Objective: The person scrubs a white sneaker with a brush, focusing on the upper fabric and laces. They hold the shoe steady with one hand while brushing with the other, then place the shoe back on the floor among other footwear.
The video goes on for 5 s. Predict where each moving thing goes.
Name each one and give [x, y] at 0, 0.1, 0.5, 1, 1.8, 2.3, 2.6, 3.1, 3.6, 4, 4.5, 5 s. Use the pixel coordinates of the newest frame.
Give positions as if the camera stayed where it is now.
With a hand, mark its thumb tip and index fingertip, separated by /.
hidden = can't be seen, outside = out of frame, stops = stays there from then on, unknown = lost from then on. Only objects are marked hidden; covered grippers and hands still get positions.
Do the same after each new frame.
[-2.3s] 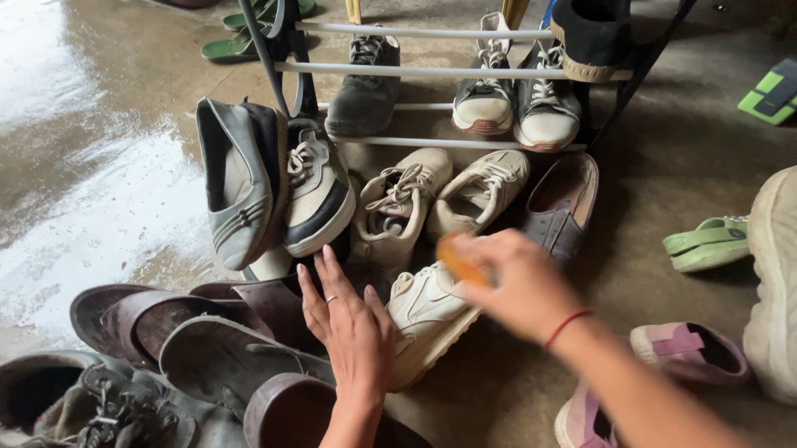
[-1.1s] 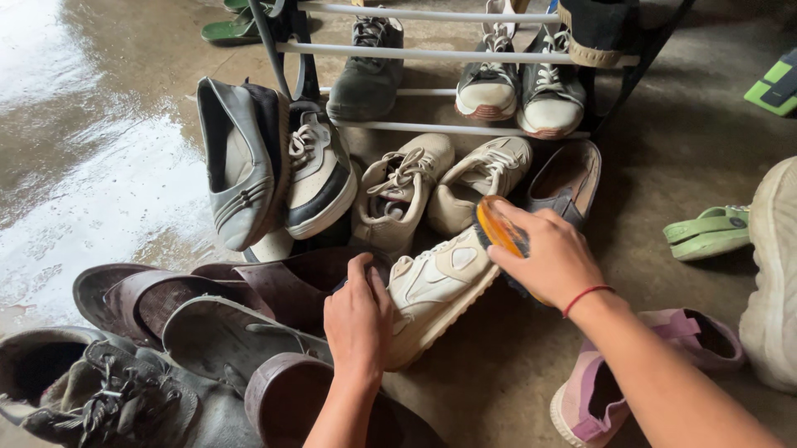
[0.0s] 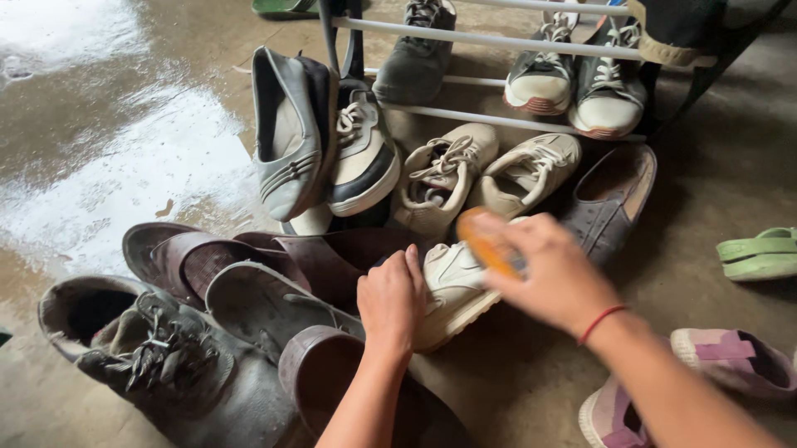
white lace-up sneaker: [451, 292] [463, 285] [481, 271] [463, 285] [465, 285] [483, 271] [471, 281] [471, 280] [457, 286] [471, 282] [455, 290] [476, 268]
orange shoe brush with black bristles: [498, 251] [537, 239] [464, 276] [473, 268] [468, 278] [462, 278] [567, 224] [466, 295] [481, 287] [571, 234] [501, 275] [457, 311]
right hand: [488, 279]/[481, 220] [515, 259]/[517, 200] [456, 305]/[448, 240] [460, 293]/[457, 233] [463, 314]/[451, 237] [473, 307]/[476, 239] [586, 245]/[558, 200] [502, 290]/[449, 281] [508, 275]/[464, 264] [596, 246]/[549, 211] [526, 270]/[481, 251] [499, 309]/[436, 300]

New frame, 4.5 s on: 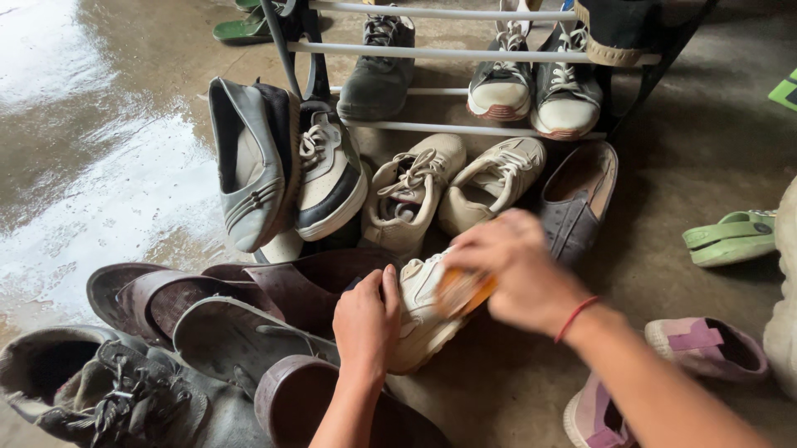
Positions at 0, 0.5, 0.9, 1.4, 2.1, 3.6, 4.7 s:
white lace-up sneaker: [430, 305] [449, 281] [446, 296] [448, 303] [439, 307] [439, 301] [459, 276]
orange shoe brush with black bristles: [471, 286] [429, 327] [542, 231] [519, 274] [511, 278] [475, 260] [442, 318]
left hand: [391, 267]/[389, 290] [392, 266]/[390, 290] [389, 266]/[389, 290] [423, 264]/[417, 258] [436, 270]/[429, 266] [413, 275]/[404, 296] [392, 268]/[394, 285]
right hand: [495, 280]/[449, 264] [471, 321]/[407, 318] [549, 259]/[509, 207] [516, 257]/[479, 252] [505, 271]/[472, 252] [467, 284]/[456, 218] [434, 335]/[411, 274]

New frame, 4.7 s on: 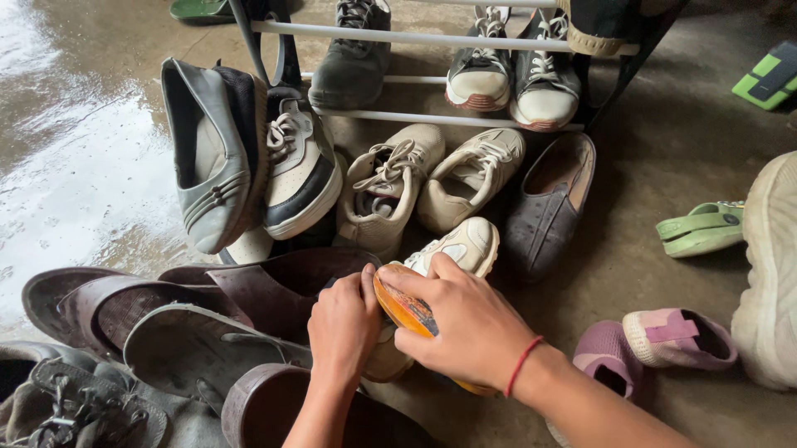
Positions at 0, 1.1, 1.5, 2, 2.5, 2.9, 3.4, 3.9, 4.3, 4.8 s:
white lace-up sneaker: [438, 274] [425, 292] [426, 296] [426, 288] [474, 312] [484, 307] [484, 329] stops
orange shoe brush with black bristles: [421, 317] [500, 255] [499, 265] [417, 303] [555, 262] [564, 247] [502, 285] [516, 226] [494, 185] [464, 64]
left hand: [370, 265]/[371, 283] [375, 267]/[373, 281] [374, 268]/[375, 285] [374, 268]/[375, 281] [425, 337]/[416, 325] [440, 349]/[438, 348] [405, 313]/[404, 286] [323, 236]/[320, 209] [347, 192]/[317, 156] [311, 54]/[288, 49]
right hand: [413, 334]/[389, 271] [472, 268]/[470, 209] [472, 269]/[468, 218] [416, 329]/[389, 261] [521, 256]/[523, 211] [528, 241]/[534, 198] [481, 289]/[493, 243] [500, 238]/[505, 201] [481, 193]/[500, 139] [454, 109]/outside

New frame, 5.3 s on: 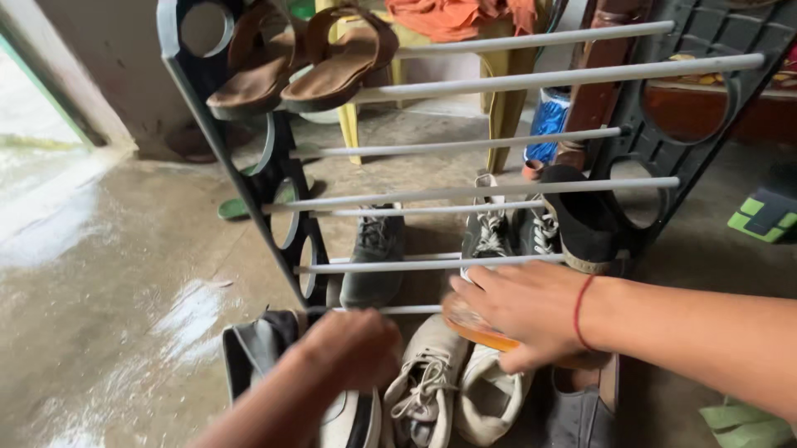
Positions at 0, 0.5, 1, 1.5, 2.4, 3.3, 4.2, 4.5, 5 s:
white lace-up sneaker: [0, 0] [0, 0] [0, 0] [447, 388] [400, 384] [418, 403] [398, 418] stops
orange shoe brush with black bristles: [483, 326] [494, 300] [507, 333] [523, 345] [428, 404] [555, 325] [515, 383] [510, 373] [504, 376]
left hand: [371, 359]/[356, 361] [388, 357]/[379, 353] [419, 367]/[420, 361] [433, 402]/[429, 388] [417, 405]/[426, 395] [409, 408]/[420, 412] [409, 422]/[427, 406] [410, 407]/[420, 403] [407, 446]/[407, 400]
right hand: [497, 361]/[447, 271] [508, 332]/[475, 277] [505, 362]/[467, 302] [525, 380]/[496, 313] [436, 441]/[429, 351] [533, 338]/[525, 268] [506, 404]/[462, 342] [492, 388]/[459, 328] [487, 390]/[457, 328]

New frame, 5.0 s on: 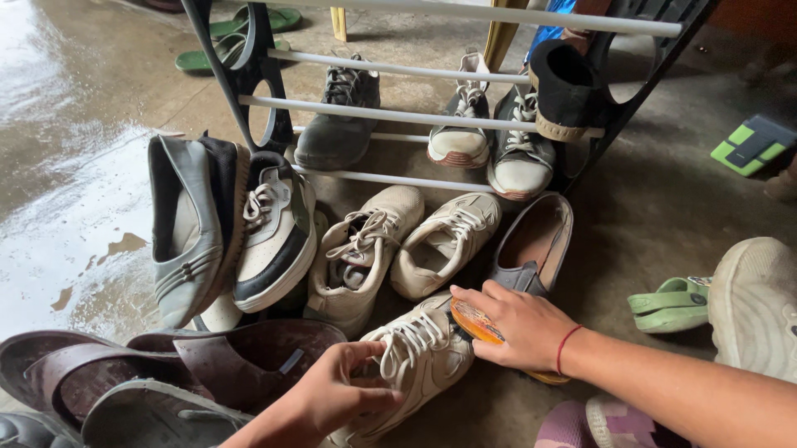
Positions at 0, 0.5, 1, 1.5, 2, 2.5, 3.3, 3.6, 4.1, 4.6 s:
white lace-up sneaker: [411, 363] [415, 359] [406, 334] [402, 349] [403, 349] [401, 354] [400, 351] [419, 323] [394, 343] [398, 345]
orange shoe brush with black bristles: [496, 333] [476, 318] [409, 394] [423, 371] [486, 332] [449, 319] [470, 328] [373, 385] [421, 354] [478, 308]
left hand: [398, 396]/[395, 353] [388, 410]/[393, 331] [382, 360]/[403, 330] [383, 365]/[402, 330] [383, 357]/[390, 341] [377, 355]/[373, 343] [379, 349]/[374, 336] [368, 347]/[374, 318] [374, 346]/[370, 318] [379, 343]/[370, 322]
right hand: [478, 346]/[451, 285] [484, 345]/[461, 290] [448, 383]/[392, 372] [453, 360]/[405, 361] [505, 340]/[454, 320] [476, 319]/[425, 323] [479, 345]/[443, 336] [392, 387]/[345, 411] [436, 363]/[400, 373] [490, 327]/[451, 324]

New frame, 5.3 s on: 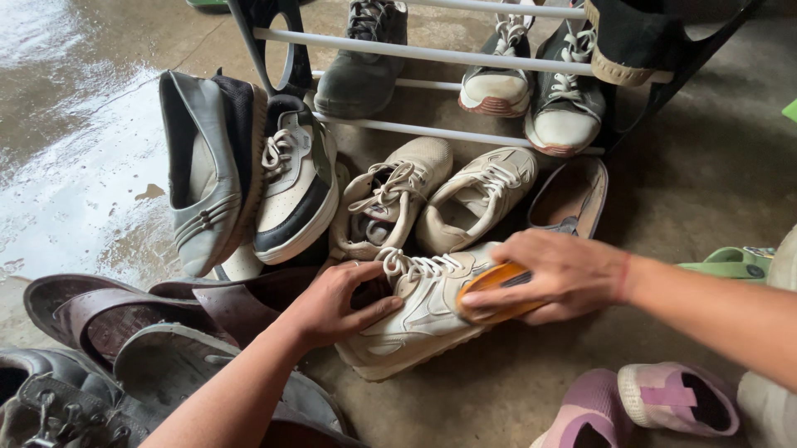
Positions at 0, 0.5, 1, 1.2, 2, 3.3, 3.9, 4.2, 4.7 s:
white lace-up sneaker: [423, 309] [432, 285] [418, 302] [434, 278] [415, 296] [441, 287] [420, 308] [443, 281] [421, 307]
orange shoe brush with black bristles: [504, 294] [391, 347] [450, 328] [384, 345] [420, 321] [382, 362] [468, 317] [382, 350] [485, 296]
left hand: [401, 305]/[390, 286] [387, 305]/[389, 269] [397, 303]/[391, 282] [390, 303]/[393, 268] [392, 302]/[393, 279] [393, 307]/[391, 276] [398, 304]/[395, 273] [383, 308]/[390, 268] [402, 304]/[397, 275]
right hand: [529, 321]/[466, 309] [398, 366]/[350, 382] [479, 345]/[417, 348] [415, 365]/[351, 370] [454, 341]/[390, 342] [400, 375]/[339, 386] [493, 342]/[433, 333] [400, 367]/[343, 372] [499, 323]/[449, 308]

